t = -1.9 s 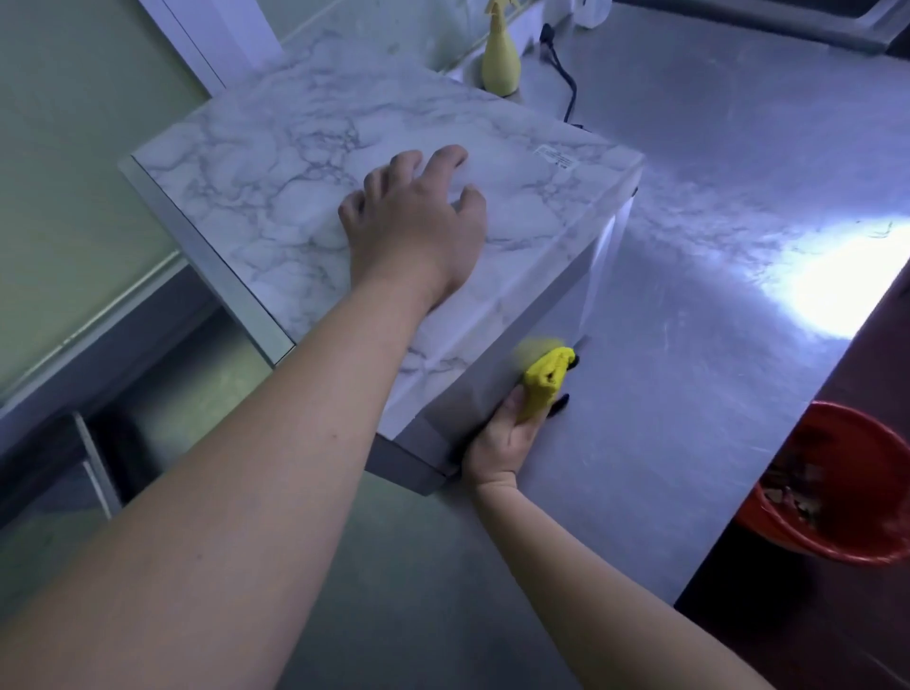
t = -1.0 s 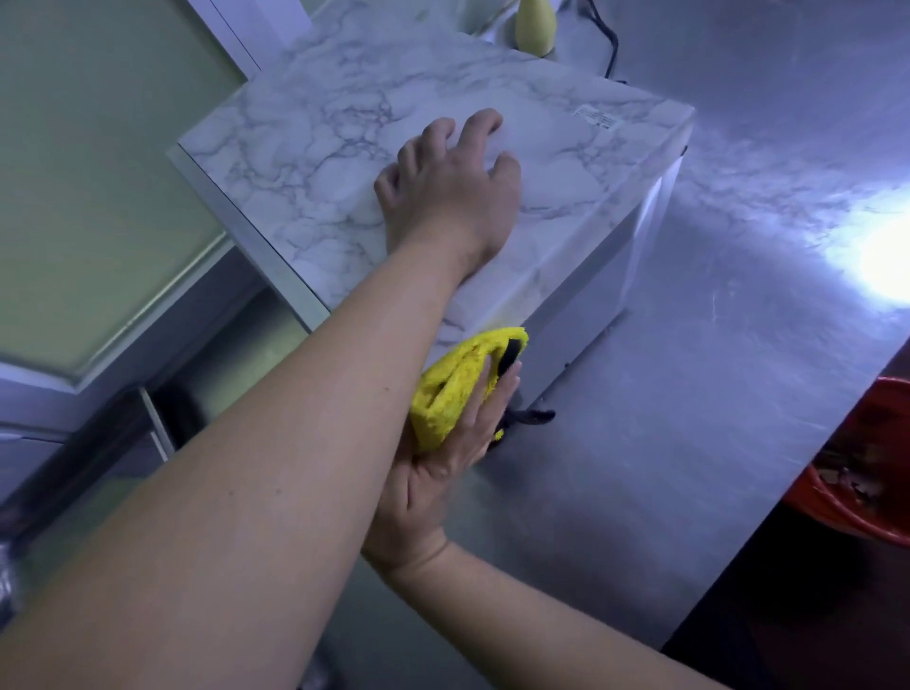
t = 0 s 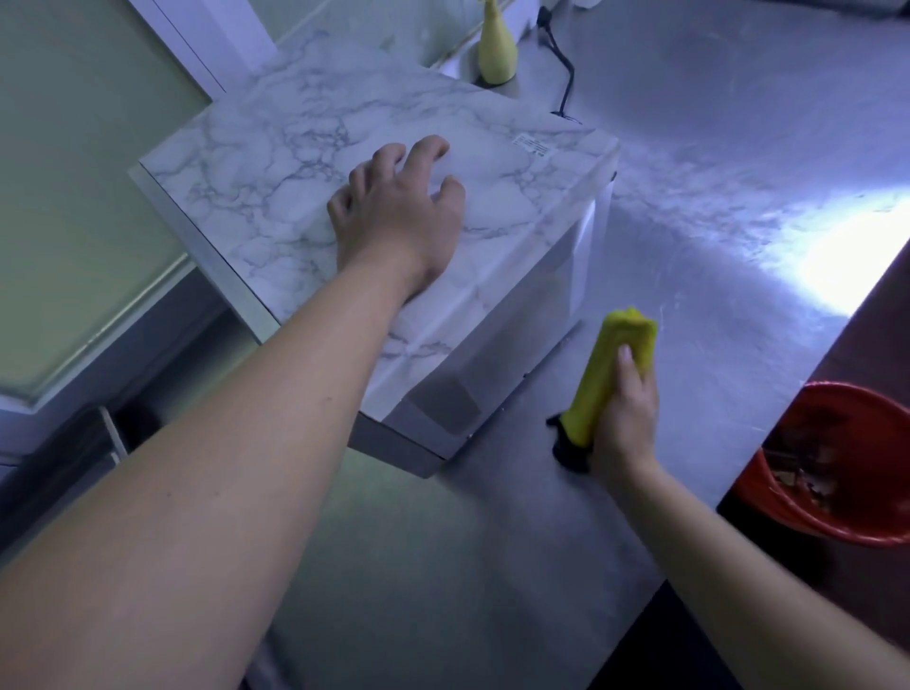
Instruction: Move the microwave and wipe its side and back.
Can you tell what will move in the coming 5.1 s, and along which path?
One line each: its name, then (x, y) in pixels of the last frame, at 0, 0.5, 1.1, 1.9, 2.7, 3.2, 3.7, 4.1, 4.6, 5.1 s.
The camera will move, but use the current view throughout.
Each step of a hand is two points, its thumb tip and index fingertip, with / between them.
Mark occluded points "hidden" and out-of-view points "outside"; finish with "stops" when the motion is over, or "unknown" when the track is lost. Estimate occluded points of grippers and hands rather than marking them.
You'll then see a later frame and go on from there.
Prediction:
yellow and black cloth: (607, 381) (548, 357) (381, 529) (511, 375) (645, 237) (383, 433) (493, 562) (742, 411) (769, 225) (794, 234)
left hand: (445, 178)/(444, 149) (444, 176)/(442, 149) (443, 175)/(445, 148) (445, 173)/(440, 146) (444, 175)/(438, 146) (443, 176)/(439, 147) (443, 179)/(437, 152) (443, 180)/(437, 152) (425, 183)/(401, 160) (480, 218)/(430, 190)
right hand: (618, 349)/(624, 329) (558, 323)/(565, 315) (407, 489)/(437, 451) (513, 340)/(547, 329) (635, 220)/(646, 184) (343, 477)/(376, 404) (535, 480)/(467, 502) (739, 393)/(706, 397) (711, 286)/(703, 238) (645, 76)/(630, 124)

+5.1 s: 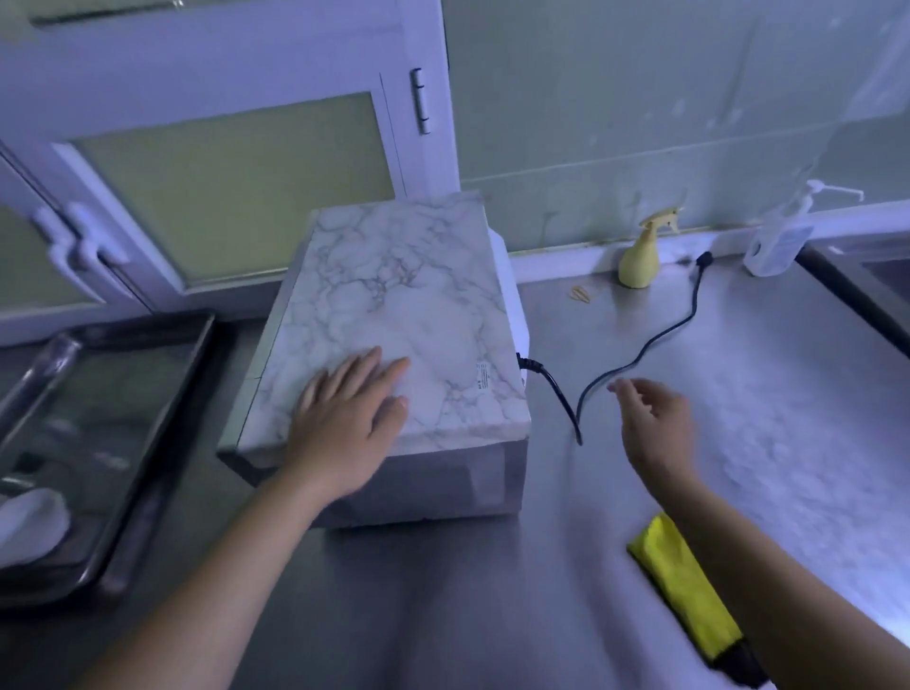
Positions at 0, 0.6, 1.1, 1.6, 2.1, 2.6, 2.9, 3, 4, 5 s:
black power cord with plug: (604, 377) (604, 377) (604, 377) (571, 485) (463, 671) outside (385, 686) (375, 653) (345, 517) (415, 516)
left hand: (397, 398)/(400, 354) (328, 368)/(317, 338) (326, 377)/(316, 345) (300, 382)/(324, 348) (279, 375)/(303, 335) (227, 602)/(208, 523) (176, 560)/(202, 506) (163, 521)/(191, 477) (85, 398)/(86, 381) (564, 496)/(564, 505)
right hand: (621, 383)/(603, 405) (418, 213)/(440, 193) (425, 203)/(456, 196) (545, 262)/(589, 253) (617, 356)/(693, 352) (664, 443)/(692, 412) (639, 421)/(661, 391) (605, 402)/(629, 376) (484, 397)/(516, 366) (662, 650)/(652, 632)

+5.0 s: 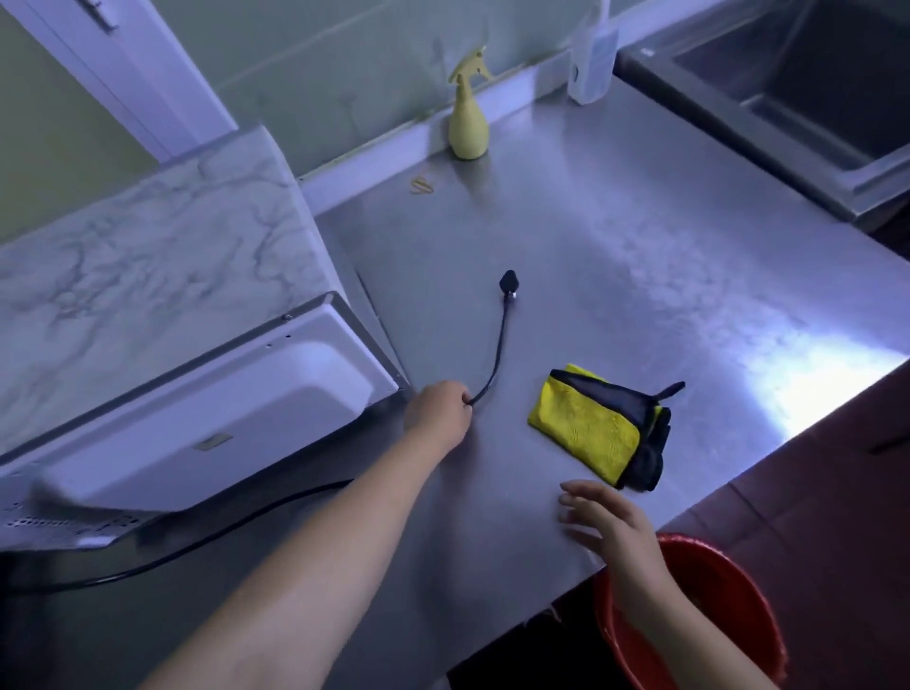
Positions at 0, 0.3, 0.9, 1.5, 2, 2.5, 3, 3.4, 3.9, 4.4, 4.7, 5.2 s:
yellow and black cloth: (603, 424) (603, 424) (603, 424) (603, 424) (603, 424) (603, 424) (603, 424) (595, 427) (597, 430) (344, 543) (219, 594) outside
black power cord with plug: (320, 489) (228, 610) outside outside outside (39, 644) stops
left hand: (458, 404)/(462, 411) (412, 474)/(420, 459) outside outside outside outside (289, 600)/(295, 622) (387, 558)/(400, 557) (400, 546)/(412, 542) (302, 611)/(318, 526) (183, 620)/(193, 592) outside
right hand: (571, 503)/(559, 493) (491, 484)/(482, 477) (155, 673)/outside outside outside (137, 681)/(120, 689) (509, 522)/(505, 517) (576, 407)/(596, 367) (589, 404)/(597, 393) (337, 530)/(351, 491) (221, 613)/(290, 543) (272, 680)/(229, 642)

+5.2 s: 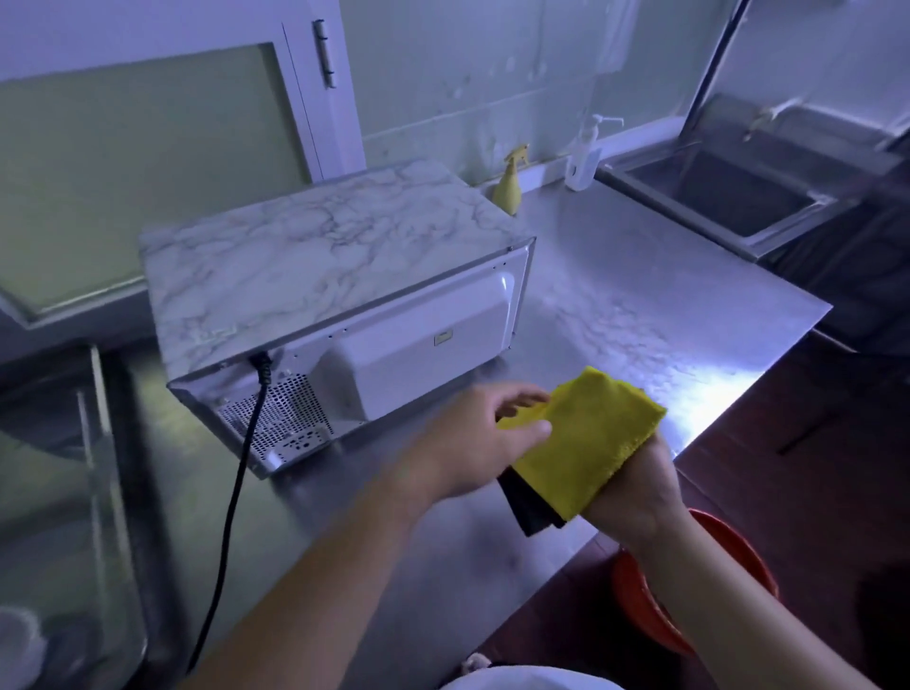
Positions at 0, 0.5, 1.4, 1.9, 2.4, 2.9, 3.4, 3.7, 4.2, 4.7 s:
yellow and black cloth: (580, 447) (545, 271) (498, 363) (531, 351) (479, 305) (508, 360) (512, 377) (473, 281) (465, 314) (480, 345)
left hand: (550, 425)/(551, 396) (415, 240)/(408, 214) (415, 245)/(410, 221) stops
right hand: (612, 392)/(560, 395) (561, 228)/(561, 223) (522, 330)/(510, 332) (556, 312)/(532, 317) (477, 301)/(493, 270) (503, 353)/(514, 348) (535, 340)/(506, 342) (467, 261)/(490, 243) (443, 301)/(463, 267) (458, 335)/(490, 305)

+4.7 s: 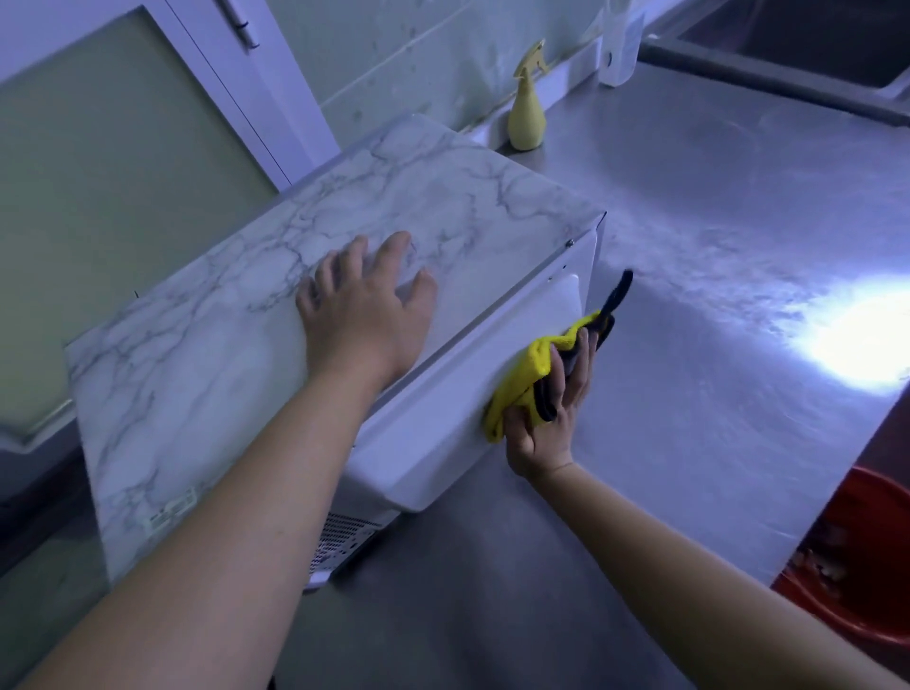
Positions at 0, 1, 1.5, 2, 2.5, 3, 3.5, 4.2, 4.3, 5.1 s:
yellow and black cloth: (543, 376) (575, 448) (464, 376) (483, 394) (508, 415) (485, 528) (405, 384) (434, 475) (437, 482) (420, 589)
left hand: (421, 273)/(403, 235) (401, 306)/(390, 258) (331, 348)/(320, 294) (331, 347)/(321, 291) (335, 343)/(322, 295) (333, 345)/(321, 297) (335, 341)/(317, 291) (333, 340)/(322, 292) (334, 339)/(322, 290) (321, 344)/(317, 303)
right hand: (514, 389)/(551, 330) (620, 392)/(561, 383) (406, 368)/(465, 294) (456, 406)/(473, 344) (509, 404)/(529, 386) (520, 475)/(477, 473) (351, 393)/(422, 324) (363, 488)/(440, 451) (366, 485)/(445, 456) (417, 561)/(419, 540)

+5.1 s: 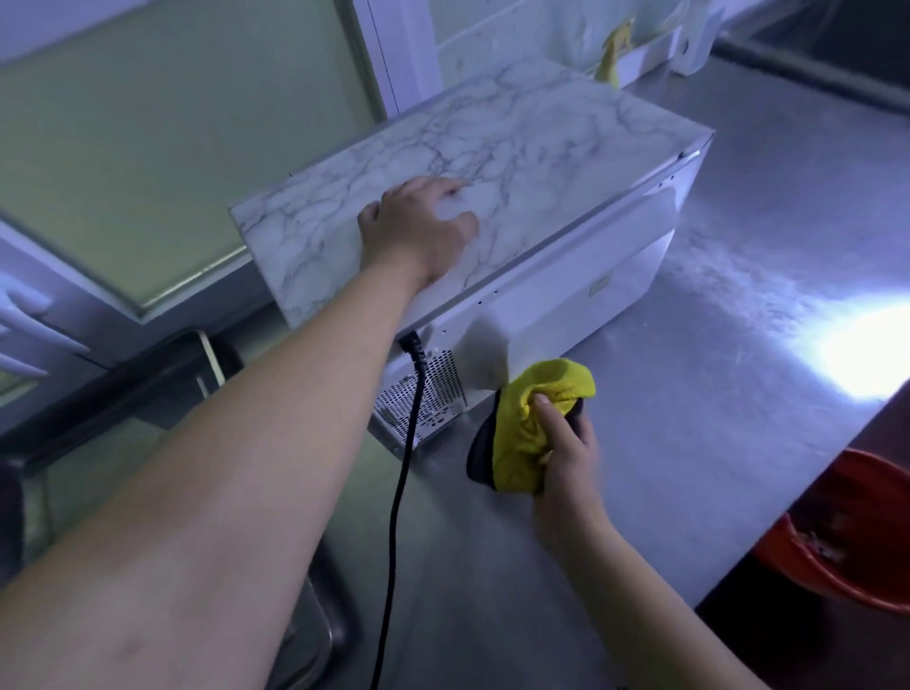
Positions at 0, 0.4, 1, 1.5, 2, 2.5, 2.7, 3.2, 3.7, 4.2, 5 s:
yellow and black cloth: (529, 424) (516, 284) (467, 377) (464, 461) (446, 375) (436, 454) (447, 495) (440, 381) (418, 407) (433, 445) (439, 454)
left hand: (471, 213)/(460, 187) (365, 259)/(353, 227) (366, 257)/(348, 221) (364, 255)/(343, 223) (363, 255)/(340, 222) stops
right hand: (530, 400)/(529, 388) (485, 312)/(486, 287) (425, 413)/(449, 374) (465, 439)/(467, 425) (423, 405)/(423, 383) (437, 489)/(413, 455) (457, 525)/(431, 488) (457, 381)/(450, 345) (409, 418)/(410, 396) (422, 467)/(412, 432) (446, 430)/(469, 394)

